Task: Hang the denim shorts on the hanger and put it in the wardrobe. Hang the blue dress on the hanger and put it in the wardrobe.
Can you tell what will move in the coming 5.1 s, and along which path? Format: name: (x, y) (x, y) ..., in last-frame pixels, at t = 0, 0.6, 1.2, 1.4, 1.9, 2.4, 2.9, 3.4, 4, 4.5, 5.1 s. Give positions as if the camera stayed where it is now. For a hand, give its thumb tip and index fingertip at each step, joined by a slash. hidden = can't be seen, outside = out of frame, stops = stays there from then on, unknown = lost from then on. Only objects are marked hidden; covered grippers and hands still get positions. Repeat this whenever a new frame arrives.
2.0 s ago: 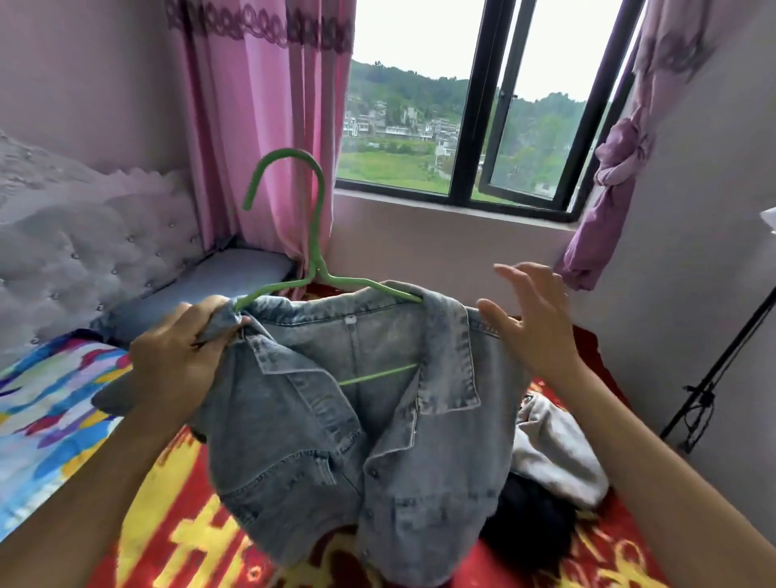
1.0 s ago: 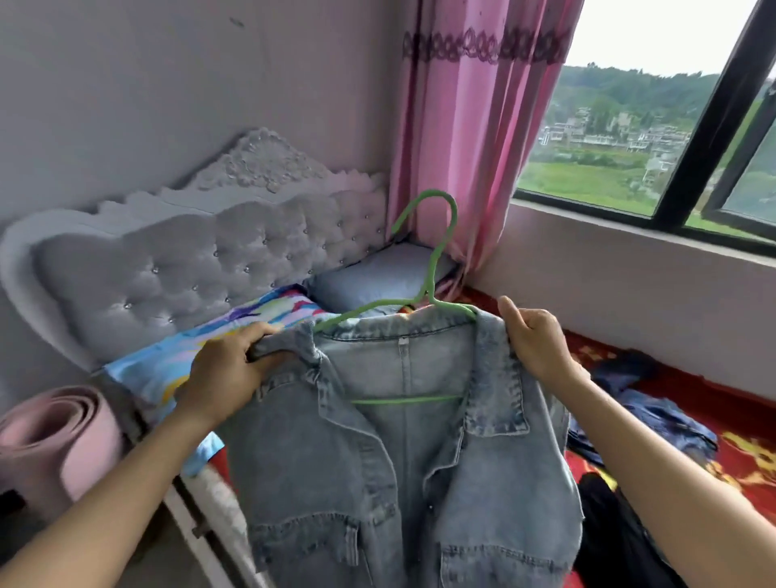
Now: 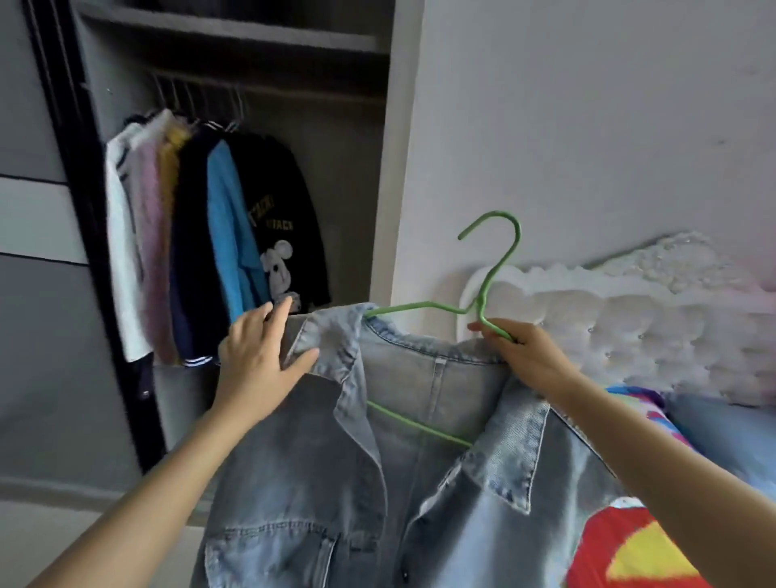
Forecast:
light blue denim vest: (406, 473) (295, 366) (296, 235) (284, 206) (228, 155) (213, 153) (215, 162) (222, 168) stops
green hanger: (475, 313) (331, 260) (312, 191) (300, 171) (274, 122) (257, 114) (250, 120) (250, 125) (250, 125) (250, 125) hidden
lime green hanger: hidden hidden (407, 152) (407, 152) (407, 152) (407, 152) (407, 152) (407, 152) (418, 154) (395, 141) (369, 281)
left hand: (316, 348)/(286, 303) (188, 303)/(162, 272) (216, 194)/(196, 166) (218, 175)/(198, 150) (215, 132)/(209, 117) (209, 140)/(208, 129) (208, 138)/(208, 131) (242, 151)/(239, 157) (315, 199)/(318, 198) (294, 188)/(306, 185) (317, 254)/(325, 259)
right hand: (484, 332)/(465, 327) (322, 278)/(315, 285) (310, 208)/(307, 212) (300, 186)/(298, 183) (275, 131)/(275, 128) (261, 121)/(260, 120) (252, 128)/(251, 127) (297, 140)/(307, 141) (395, 169)/(407, 164) (377, 169)/(379, 164) (365, 271)/(369, 276)

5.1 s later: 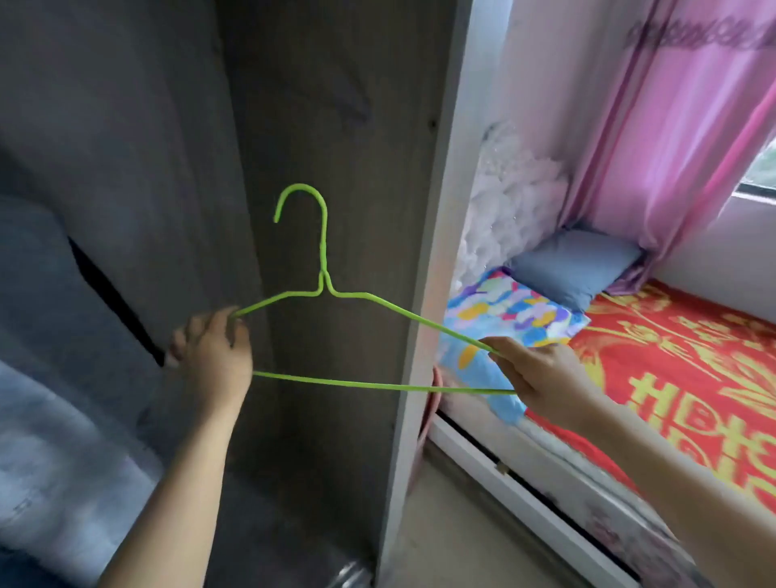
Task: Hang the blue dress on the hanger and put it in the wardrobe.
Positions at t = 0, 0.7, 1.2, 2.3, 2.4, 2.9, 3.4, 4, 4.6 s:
lime green hanger: (325, 309) outside hidden hidden hidden hidden hidden hidden outside
left hand: (233, 321)/(232, 316) outside unknown
right hand: (493, 338)/(482, 338) outside unknown

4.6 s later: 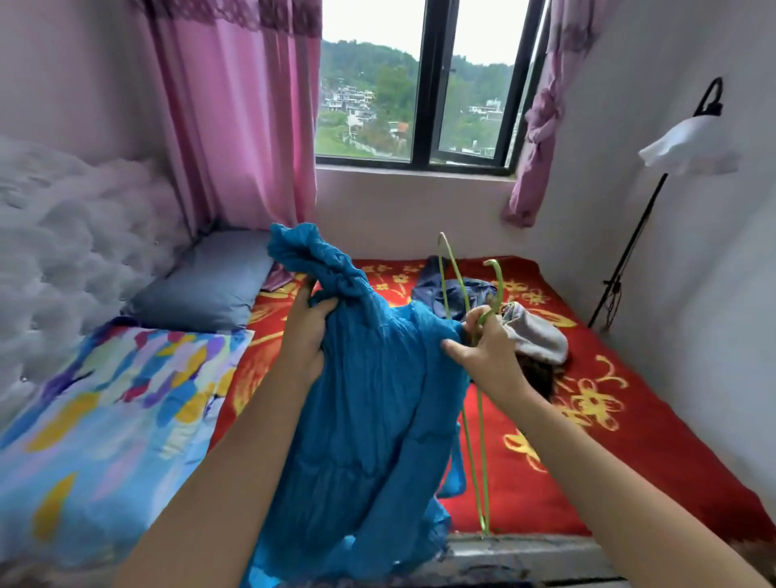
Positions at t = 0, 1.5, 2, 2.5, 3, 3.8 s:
lime green hanger: (473, 333) (434, 190) (407, 206) (452, 186) (399, 218) (369, 303)
blue dress: (370, 418) (391, 281) (382, 321) (351, 269) (349, 310) (322, 315)
left hand: (341, 301)/(333, 265) (353, 214)/(343, 207) (392, 311)/(368, 295) (334, 189)/(313, 197) (348, 247)/(348, 236) (310, 205)/(325, 199)
right hand: (444, 345)/(468, 331) (417, 183)/(432, 173) (394, 193)/(407, 183) (443, 174)/(452, 164) (383, 211)/(396, 199) (335, 313)/(356, 305)

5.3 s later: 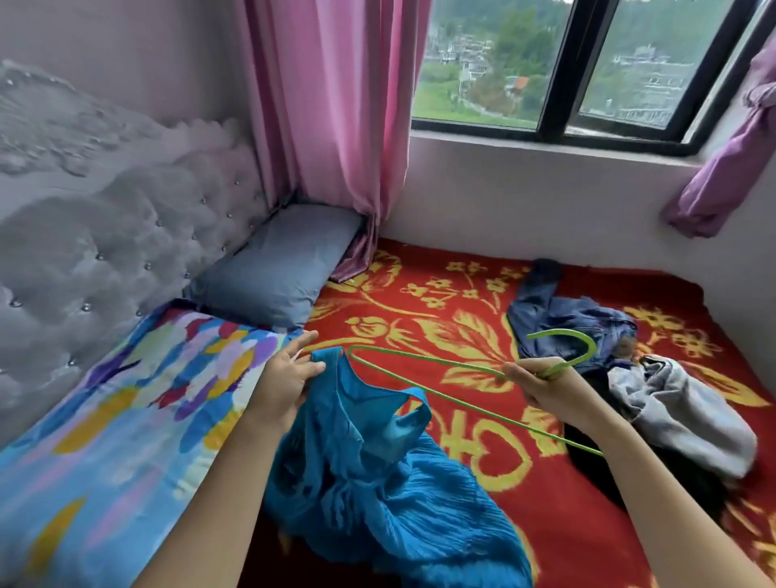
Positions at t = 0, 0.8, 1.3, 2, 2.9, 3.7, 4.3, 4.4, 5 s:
lime green hanger: (509, 382) (451, 402) (426, 372) (411, 366) (339, 383) (352, 381) (390, 291) (381, 264) outside
blue dress: (382, 485) (394, 505) (387, 490) (377, 501) (395, 500) (381, 495) (391, 449) (393, 437) outside
left hand: (322, 366)/(323, 332) (326, 399)/(322, 394) (306, 371)/(310, 367) (282, 407)/(286, 399) (222, 440)/(237, 415) (238, 410)/(252, 388) (252, 322)/(269, 309) (227, 309)/(240, 297) unknown
right hand: (500, 364)/(497, 388) (438, 370)/(454, 407) (432, 353)/(441, 327) (432, 444)/(432, 451) (525, 405)/(500, 376) (465, 377)/(461, 377) (416, 293)/(422, 311) (407, 265)/(425, 288) outside

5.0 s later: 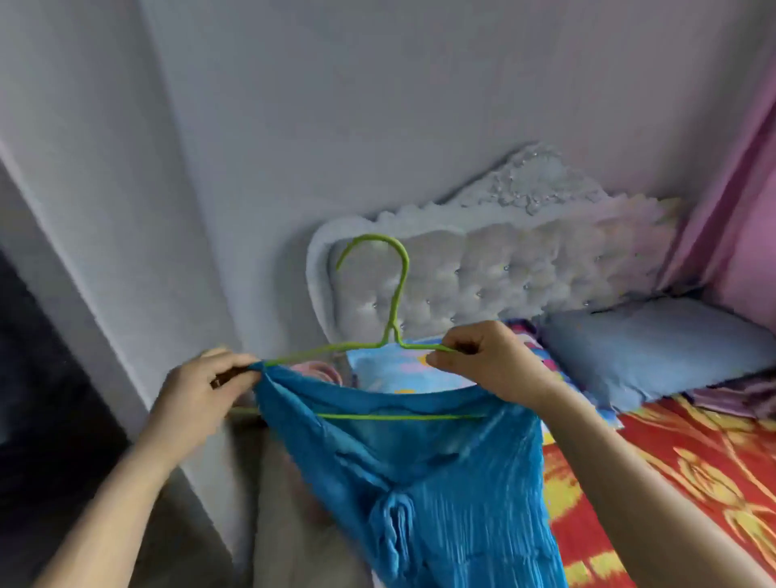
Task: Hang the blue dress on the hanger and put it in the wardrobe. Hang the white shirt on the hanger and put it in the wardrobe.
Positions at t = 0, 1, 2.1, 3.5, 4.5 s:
lime green hanger: (390, 354) outside outside outside outside
blue dress: (436, 485) outside outside outside outside
left hand: (255, 377)/(275, 364) outside outside outside outside
right hand: (423, 353)/(460, 367) outside outside (21, 110)/(45, 86) outside

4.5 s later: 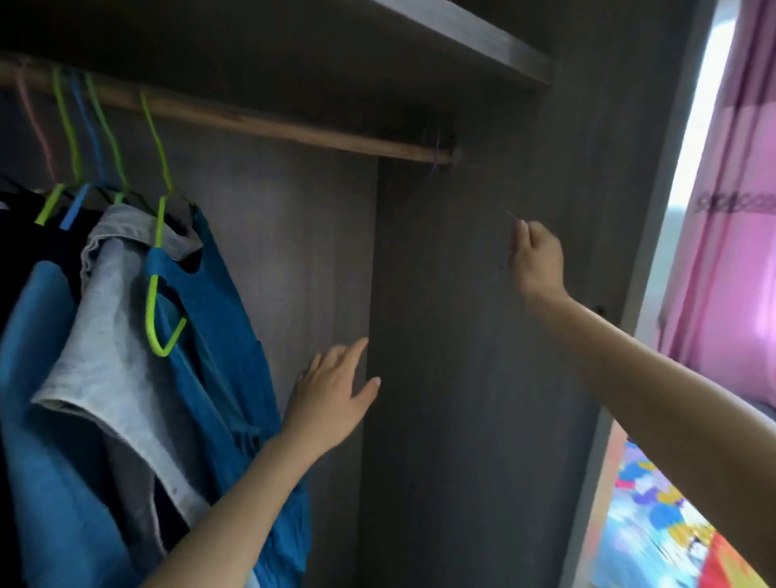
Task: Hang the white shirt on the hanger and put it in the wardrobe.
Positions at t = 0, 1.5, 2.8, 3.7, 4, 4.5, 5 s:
purple hanger: (434, 194) outside hidden hidden hidden hidden outside
left hand: (379, 370)/(364, 324) outside unknown

